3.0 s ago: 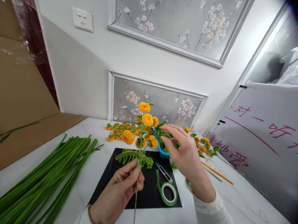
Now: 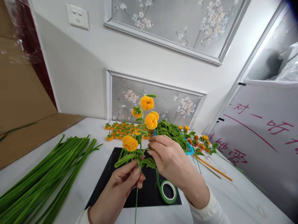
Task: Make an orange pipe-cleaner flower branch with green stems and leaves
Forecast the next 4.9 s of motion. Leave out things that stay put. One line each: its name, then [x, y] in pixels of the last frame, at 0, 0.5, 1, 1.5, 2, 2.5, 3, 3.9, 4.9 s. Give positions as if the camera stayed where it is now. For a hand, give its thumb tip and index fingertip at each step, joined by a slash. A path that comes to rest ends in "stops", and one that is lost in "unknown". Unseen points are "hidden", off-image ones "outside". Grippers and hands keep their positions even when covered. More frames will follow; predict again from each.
orange pipe-cleaner flower branch: [142, 141] [137, 139] [139, 136] [134, 137] [130, 135] [130, 133] [134, 138] [132, 138] [111, 140]
left hand: [144, 170]/[144, 174] [138, 166]/[137, 168] [132, 162]/[137, 156] [134, 162]/[141, 161] [135, 162]/[137, 164] [135, 163]/[134, 172] [134, 165]/[137, 172] [131, 162]/[133, 173] [125, 158]/[125, 162]
right hand: [150, 149]/[146, 151] [153, 148]/[149, 139] [160, 141]/[154, 132] [158, 143]/[151, 135] [151, 149]/[148, 148] [131, 160]/[129, 162] [136, 160]/[126, 167] [136, 159]/[125, 165] [119, 174]/[120, 184]

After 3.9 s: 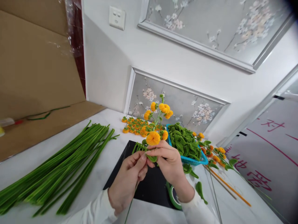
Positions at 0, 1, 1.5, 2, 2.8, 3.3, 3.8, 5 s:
orange pipe-cleaner flower branch: [154, 132] [135, 130] [136, 127] [138, 125] [139, 127] [143, 125] [140, 124] [144, 124]
left hand: [150, 154]/[152, 164] [147, 148]/[145, 153] [146, 147]/[145, 152] [147, 146]/[148, 150] [149, 151]/[147, 155] [146, 147]/[150, 147] [143, 148]/[143, 151] [145, 144]/[147, 149]
right hand: [155, 152]/[146, 155] [140, 162]/[138, 171] [137, 158]/[132, 166] [135, 158]/[132, 167] [155, 149]/[154, 145] [136, 161]/[134, 173] [133, 162]/[130, 172] [136, 159]/[132, 166]

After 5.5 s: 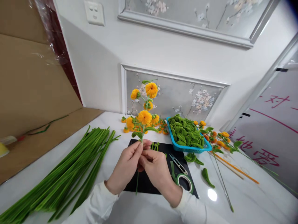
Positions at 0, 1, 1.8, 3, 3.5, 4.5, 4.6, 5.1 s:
orange pipe-cleaner flower branch: [144, 122] [146, 124] [162, 133] [161, 134] [158, 135] [161, 132] [162, 130] [157, 129]
green floral tape roll: [184, 184] [182, 186] [166, 174] [159, 176] [161, 181] [157, 179] [159, 177] [155, 180]
left hand: [146, 143]/[151, 143] [146, 144]/[150, 145] [153, 152]/[156, 157] [156, 153]/[155, 163] [154, 154]/[152, 164] [156, 156]/[154, 162] [156, 156]/[155, 162] [155, 159]/[154, 169]
right hand: [139, 155]/[136, 164] [172, 170]/[174, 174] [160, 157]/[164, 168] [158, 154]/[159, 163] [155, 154]/[155, 163] [156, 152]/[156, 159] [157, 153]/[156, 159] [155, 154]/[155, 163]

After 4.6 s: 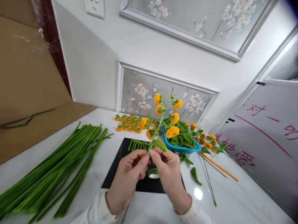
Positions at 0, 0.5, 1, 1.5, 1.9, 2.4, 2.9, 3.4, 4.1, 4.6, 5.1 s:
orange pipe-cleaner flower branch: [157, 130] [153, 128] [155, 130] [160, 133] [162, 133] [162, 133] [165, 134] [163, 132] [160, 131] [160, 129] [157, 132]
green floral tape roll: [154, 174] [151, 177] [153, 182] [153, 177] [154, 176] [157, 175] [158, 174] [159, 174] [158, 175] [156, 177] [156, 179]
left hand: [151, 155]/[150, 161] [150, 157]/[148, 167] [151, 157]/[148, 166] [152, 159]/[148, 174] [153, 157]/[151, 172] [154, 160]/[152, 173] [155, 159]/[154, 173] [157, 159]/[155, 171] [156, 161]/[155, 174] [155, 157]/[153, 170] [155, 155]/[152, 153]
right hand: [152, 152]/[150, 158] [150, 153]/[150, 161] [151, 154]/[150, 164] [151, 157]/[155, 167] [152, 154]/[151, 162] [153, 157]/[155, 166] [153, 153]/[156, 164] [154, 152]/[155, 157] [154, 155]/[157, 166] [153, 155]/[153, 163] [150, 155]/[149, 156]

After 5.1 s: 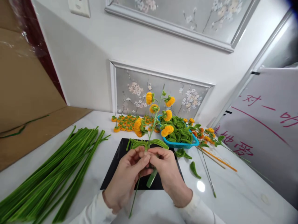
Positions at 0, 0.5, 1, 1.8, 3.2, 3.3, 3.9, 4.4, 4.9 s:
orange pipe-cleaner flower branch: [151, 131] [139, 131] [137, 131] [141, 131] [143, 136] [144, 136] [149, 139] [147, 139] [137, 130]
green floral tape roll: [152, 179] [155, 180] [154, 178] [155, 176] [147, 199] stops
small metal thread snips: hidden hidden hidden hidden [163, 177] [156, 188] [150, 183] [153, 179] [162, 165]
left hand: [150, 154]/[147, 152] [141, 149]/[139, 153] [140, 148]/[140, 153] [146, 151]/[148, 152] [149, 157]/[144, 171] [149, 158]/[142, 171] [150, 161]/[141, 172] [149, 156]/[140, 170] [141, 148]/[139, 159]
right hand: [145, 155]/[145, 155] [146, 155]/[146, 160] [146, 158]/[147, 166] [146, 158]/[145, 162] [165, 166]/[162, 175] [158, 177]/[151, 187] [154, 170]/[144, 181] [158, 164]/[147, 175] [160, 162]/[160, 163]

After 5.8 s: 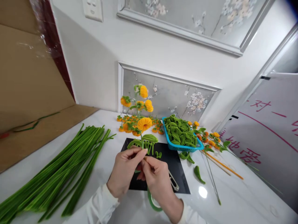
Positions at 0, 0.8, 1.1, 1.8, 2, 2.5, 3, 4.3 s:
orange pipe-cleaner flower branch: [141, 129] [134, 128] [133, 129] [133, 127] [130, 129] [127, 135] [127, 133] [133, 124]
left hand: [148, 150]/[145, 159] [147, 149]/[145, 158] [145, 148]/[146, 154] [146, 149]/[147, 155] [143, 149]/[146, 150] [145, 149]/[147, 154] [147, 150]/[148, 156] [142, 149]/[143, 155]
right hand: [141, 159]/[139, 172] [146, 160]/[146, 175] [146, 160]/[144, 167] [147, 162]/[143, 168] [145, 163]/[140, 166] [149, 161]/[145, 166] [150, 162]/[146, 163] [140, 167]/[137, 174]

